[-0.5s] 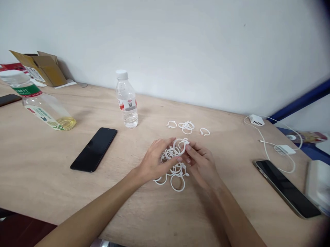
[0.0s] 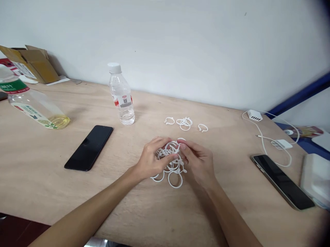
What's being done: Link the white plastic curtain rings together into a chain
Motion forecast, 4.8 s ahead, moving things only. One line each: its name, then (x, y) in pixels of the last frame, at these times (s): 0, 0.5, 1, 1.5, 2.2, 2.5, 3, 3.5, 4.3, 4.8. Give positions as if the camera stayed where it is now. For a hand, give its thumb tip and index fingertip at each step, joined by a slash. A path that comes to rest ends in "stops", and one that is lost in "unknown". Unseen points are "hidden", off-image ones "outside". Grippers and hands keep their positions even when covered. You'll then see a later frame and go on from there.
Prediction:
white plastic curtain ring: (203, 128) (203, 128) (201, 129) (174, 140) (173, 146) (173, 150) hidden hidden hidden hidden
white plastic curtain ring: (185, 126) (185, 126) (185, 126) (185, 126) (185, 126) (185, 126) (185, 126) (186, 124) (169, 141) (173, 149)
left hand: (178, 154)/(176, 143) (176, 153)/(175, 144) (170, 154)/(173, 139) (177, 152)/(173, 132) (177, 155)/(173, 142) (181, 158)/(175, 147) (176, 152)/(172, 142) (172, 152)/(172, 137) (173, 145)/(177, 142) (176, 157)/(181, 146)
right hand: (181, 145)/(178, 140) (187, 141)/(181, 142) (201, 132)/(197, 130) (182, 141)/(180, 144) (180, 143)/(178, 142) (182, 145)/(179, 152) (187, 133)/(183, 134) (190, 127)/(188, 129) (171, 152)/(170, 151) (177, 146)/(173, 143)

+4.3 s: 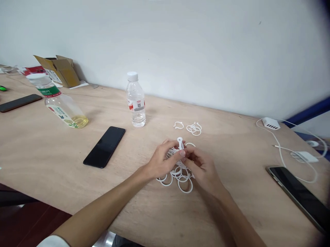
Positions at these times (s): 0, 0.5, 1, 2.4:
white plastic curtain ring: (180, 145) (184, 153) hidden hidden
white plastic curtain ring: (179, 125) (179, 125) (178, 125) (183, 150)
left hand: (184, 149)/(187, 146) (187, 161)/(192, 151) (178, 153)/(182, 140) (185, 156)/(186, 151)
right hand: (182, 156)/(180, 155) (188, 150)/(183, 147) (183, 129)/(180, 125) (186, 146)/(181, 144)

